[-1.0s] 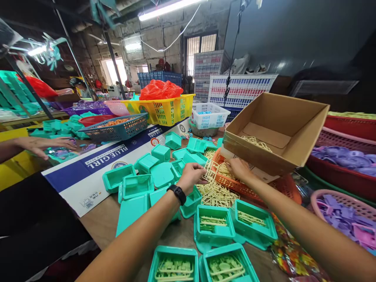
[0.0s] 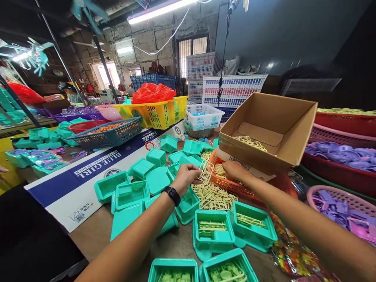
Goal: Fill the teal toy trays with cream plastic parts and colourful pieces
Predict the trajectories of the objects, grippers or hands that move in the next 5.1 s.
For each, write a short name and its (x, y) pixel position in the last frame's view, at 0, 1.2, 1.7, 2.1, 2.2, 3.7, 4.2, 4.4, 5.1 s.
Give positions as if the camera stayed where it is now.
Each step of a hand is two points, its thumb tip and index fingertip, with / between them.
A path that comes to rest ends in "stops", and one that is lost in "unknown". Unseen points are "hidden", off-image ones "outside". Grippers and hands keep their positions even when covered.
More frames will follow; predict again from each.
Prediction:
cream plastic parts frame: (206, 171) (223, 174) (218, 180) (222, 185) (231, 187) outside outside stops
cream plastic parts frame: hidden hidden hidden (257, 180) (262, 179) outside outside stops
left hand: (202, 171)/(200, 172) (213, 173)/(208, 173) (207, 180)/(202, 181) (211, 185)/(208, 186) (219, 188)/(215, 188) outside outside (305, 272)/(306, 272) (265, 224)/(261, 218)

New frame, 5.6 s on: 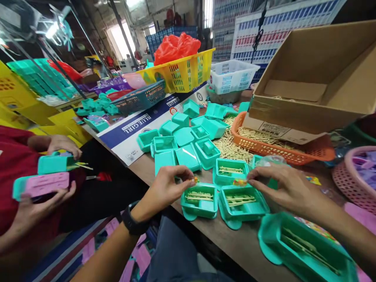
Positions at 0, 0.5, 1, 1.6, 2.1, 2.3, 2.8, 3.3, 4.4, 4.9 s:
small colourful packet: (194, 180) (190, 191) hidden hidden hidden hidden hidden hidden hidden hidden
small colourful packet: (240, 183) (291, 199) hidden hidden hidden hidden hidden hidden hidden hidden
small colourful packet: hidden hidden (317, 179) (276, 160) (272, 167) hidden hidden hidden hidden hidden
bunch of sticker sheets: outside outside outside outside outside outside outside outside hidden (279, 214)
left hand: (197, 180)/(197, 183) (203, 187)/(203, 192) (313, 203)/(310, 207) (261, 155)/(259, 157) (234, 162)/(233, 164) (287, 189)/(287, 193) (325, 204)/(314, 210) (286, 227)/(288, 234) unknown
right hand: (249, 180)/(249, 184) (271, 190)/(262, 188) (314, 188)/(302, 190) (287, 161)/(279, 163) (320, 180)/(311, 179) (354, 219)/(344, 218) outside outside unknown

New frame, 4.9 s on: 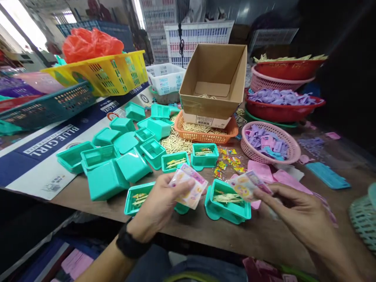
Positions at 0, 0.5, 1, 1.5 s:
bunch of sticker sheets: (189, 186) (185, 205) (175, 223) (156, 218)
sticker sheet: (249, 185) (222, 184) (195, 183) (178, 184)
left hand: (205, 182)/(201, 182) (196, 199)/(195, 205) (184, 213)/(190, 217) (164, 209)/(171, 213)
right hand: (256, 190)/(256, 193) (238, 194)/(234, 189) (204, 187)/(202, 187) (191, 178)/(183, 184)

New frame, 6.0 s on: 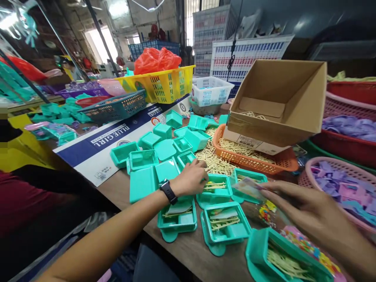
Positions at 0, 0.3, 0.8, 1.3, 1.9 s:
pink plastic lid: hidden (326, 227) (326, 227) (326, 227) (372, 255)
sticker sheet: (250, 189) (217, 169) (218, 175) hidden hidden
left hand: (203, 182)/(205, 187) (212, 168)/(215, 171) (207, 176)/(208, 180) (208, 178)/(206, 183) (286, 279)/(284, 230)
right hand: (257, 192)/(250, 190) (228, 176)/(216, 174) (228, 179)/(224, 178) (280, 200)/(272, 196) outside

